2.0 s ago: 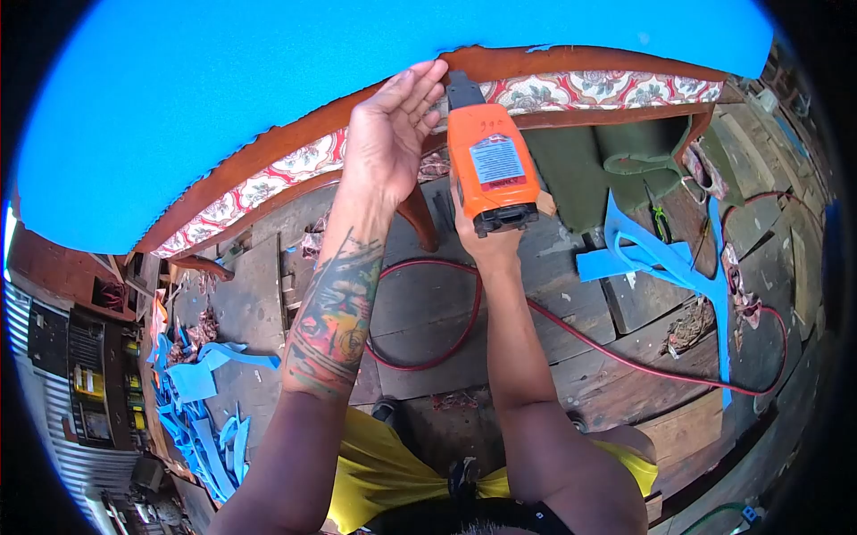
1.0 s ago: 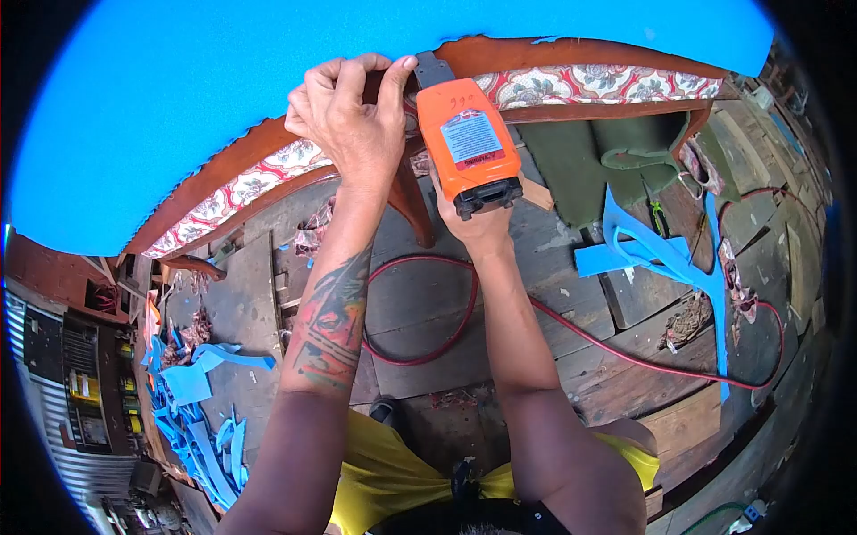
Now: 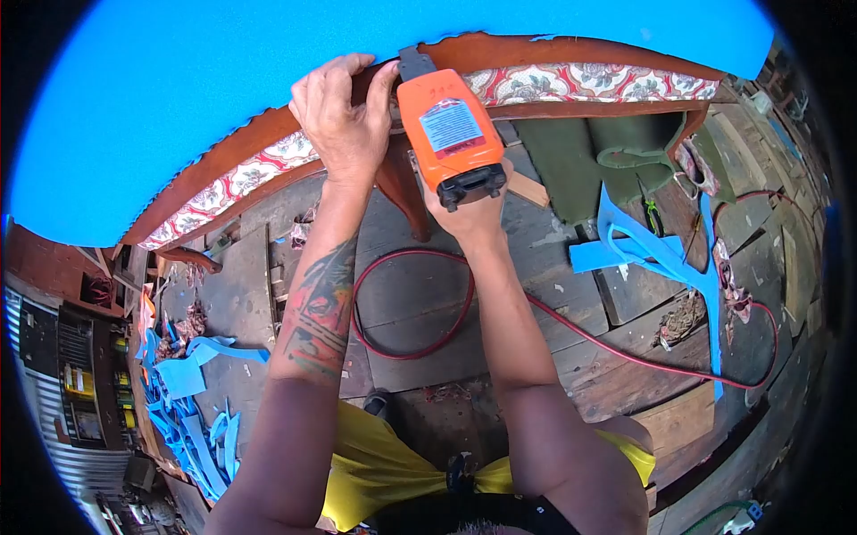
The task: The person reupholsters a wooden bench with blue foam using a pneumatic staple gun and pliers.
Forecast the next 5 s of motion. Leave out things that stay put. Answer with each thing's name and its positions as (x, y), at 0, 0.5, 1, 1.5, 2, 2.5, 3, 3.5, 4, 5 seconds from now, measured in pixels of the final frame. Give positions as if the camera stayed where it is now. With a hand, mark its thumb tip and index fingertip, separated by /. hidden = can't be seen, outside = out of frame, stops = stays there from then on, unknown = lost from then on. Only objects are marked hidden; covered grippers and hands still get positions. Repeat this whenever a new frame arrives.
orange pneumatic staple gun: (449, 127) (442, 129) (443, 122) (440, 121) (454, 135) (445, 125) (442, 119) (415, 132) (421, 133) (423, 130)
left hand: (391, 68)/(371, 62) (386, 72)/(370, 61) (385, 69)/(371, 62) (381, 69)/(369, 61) (389, 70)/(371, 60) (382, 70)/(370, 60) (374, 70)/(363, 63) (360, 81)/(347, 73) (359, 74)/(349, 71) (359, 78)/(341, 73)
right hand: (419, 164)/(424, 144) (408, 165)/(416, 142) (407, 158)/(410, 141) (407, 156)/(408, 140) (415, 165)/(420, 153) (409, 158)/(412, 143) (406, 155)/(409, 138) (382, 176)/(395, 151) (388, 164)/(389, 154) (392, 164)/(395, 151)

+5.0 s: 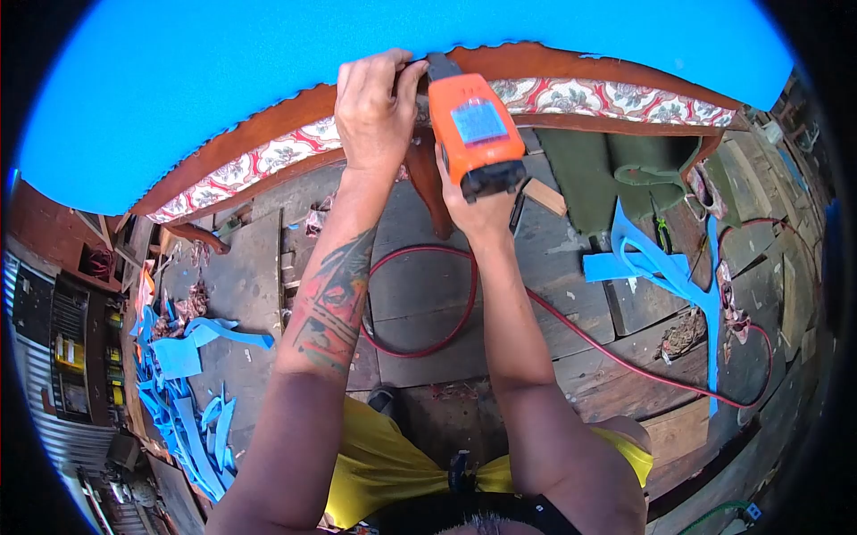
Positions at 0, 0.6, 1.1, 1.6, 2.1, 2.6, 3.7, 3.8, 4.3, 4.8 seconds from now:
orange pneumatic staple gun: (475, 126) (465, 128) (468, 115) (449, 133) (441, 125) (438, 117) (557, 184) (499, 178) (416, 136) (410, 129)
left hand: (421, 67)/(406, 59) (419, 75)/(389, 55) (418, 67)/(389, 52) (408, 76)/(386, 61) (400, 74)/(387, 60) (395, 71)/(387, 61) (340, 80)/(317, 79) (341, 79)/(317, 78) (371, 82)/(314, 72) unknown
right hand: (442, 154)/(446, 142) (427, 163)/(446, 142) (429, 155)/(448, 133) (415, 175)/(435, 143) (410, 168)/(431, 139) (404, 161)/(423, 136) (518, 189)/(521, 178) (447, 191)/(454, 193) (383, 182)/(398, 158) (378, 175)/(395, 149)

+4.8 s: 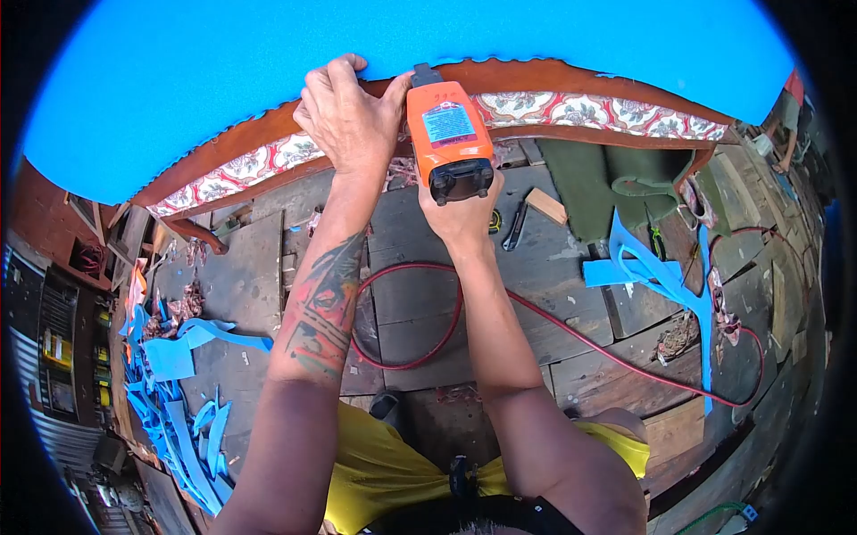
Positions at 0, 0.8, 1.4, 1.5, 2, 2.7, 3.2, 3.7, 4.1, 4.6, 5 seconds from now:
orange pneumatic staple gun: (447, 130) (447, 121) (426, 130) (425, 127) (424, 139) (406, 129) (448, 175) (656, 216) (675, 236) (660, 233) (661, 210)
right hand: (413, 171)/(433, 147) (413, 164)/(434, 143) (397, 171)/(415, 146) (397, 171)/(415, 144) (388, 181)/(408, 153) (376, 173)/(394, 144) (412, 206)/(421, 199) (631, 208)/(640, 211) (663, 220)/(665, 224) (650, 225)/(647, 219) (641, 203)/(644, 198)

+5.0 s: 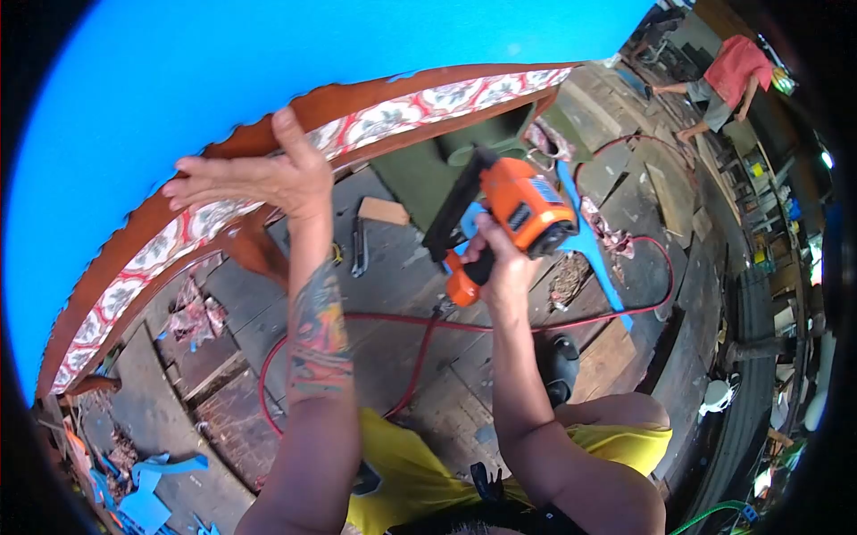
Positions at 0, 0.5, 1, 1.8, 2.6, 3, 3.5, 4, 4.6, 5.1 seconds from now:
orange pneumatic staple gun: (509, 214) (534, 179) (583, 153) (542, 120) (547, 116) (543, 108) (541, 120) (535, 114) (535, 118) (526, 112)
left hand: (295, 106)/(176, 164) (285, 144)/(189, 162) (535, 50)/(550, 52) (539, 61)/(543, 51) (531, 62)/(540, 51) (536, 67)/(551, 56) (530, 63)/(553, 54) (531, 63)/(554, 55) (515, 61)/(545, 55) (512, 56)/(546, 55)
right hand: (481, 217)/(485, 205) (516, 183)/(513, 184) (562, 158)/(565, 152) (536, 145)/(542, 108) (544, 135)/(547, 117) (535, 129)/(545, 103) (535, 140)/(545, 116) (524, 141)/(539, 99) (529, 142)/(539, 112) (518, 142)/(531, 105)

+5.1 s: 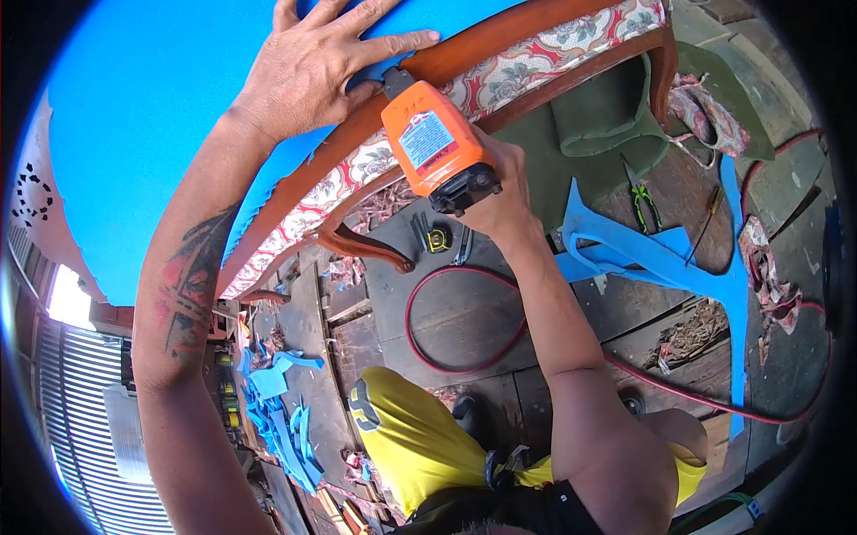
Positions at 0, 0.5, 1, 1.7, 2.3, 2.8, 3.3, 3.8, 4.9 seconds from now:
orange pneumatic staple gun: (433, 139) (425, 161) (416, 154) (413, 174) (399, 170) (393, 164) (383, 180) (376, 175) (360, 184)
right hand: (423, 183)/(436, 127) (411, 201)/(425, 144) (405, 193)/(419, 147) (397, 212)/(407, 161) (384, 207)/(394, 162) (381, 203)/(392, 157) (374, 215)/(382, 172) (371, 209)/(380, 167) (358, 225)/(364, 177)

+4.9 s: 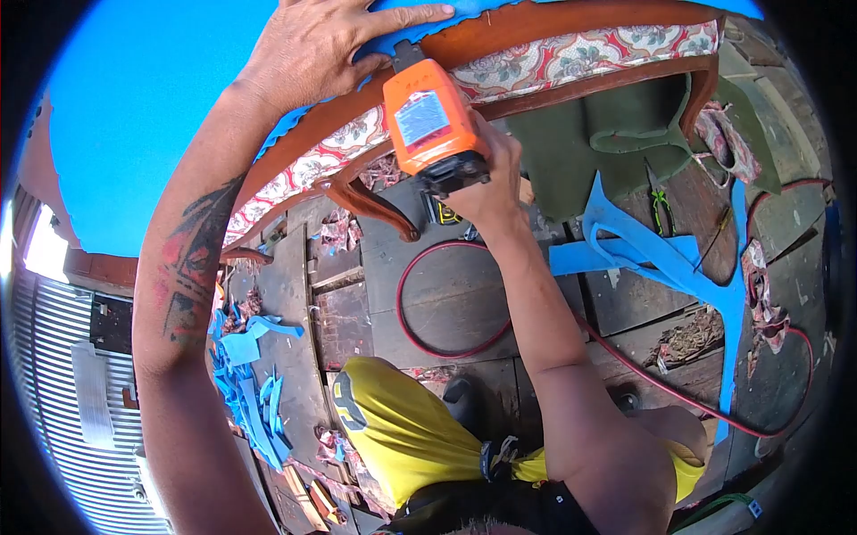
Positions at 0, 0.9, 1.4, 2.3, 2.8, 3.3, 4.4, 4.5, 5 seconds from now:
orange pneumatic staple gun: (428, 118) (418, 129) (411, 145) (401, 160) (385, 150) (383, 145) (365, 149) (369, 150) (358, 168)
left hand: (376, 57)/(451, 13) (349, 70)/(428, 21) (331, 80)/(403, 32) (318, 88)/(395, 37) (321, 86)/(393, 35) (319, 86)/(393, 38) (306, 93)/(379, 42) (305, 97)/(380, 47) unknown
right hand: (413, 165)/(436, 111) (402, 167)/(418, 122) (386, 195)/(414, 144) (380, 198)/(401, 148) (365, 197)/(391, 149) (370, 182)/(382, 144) (351, 188)/(369, 150) (357, 189)/(373, 151) (349, 201)/(361, 163)

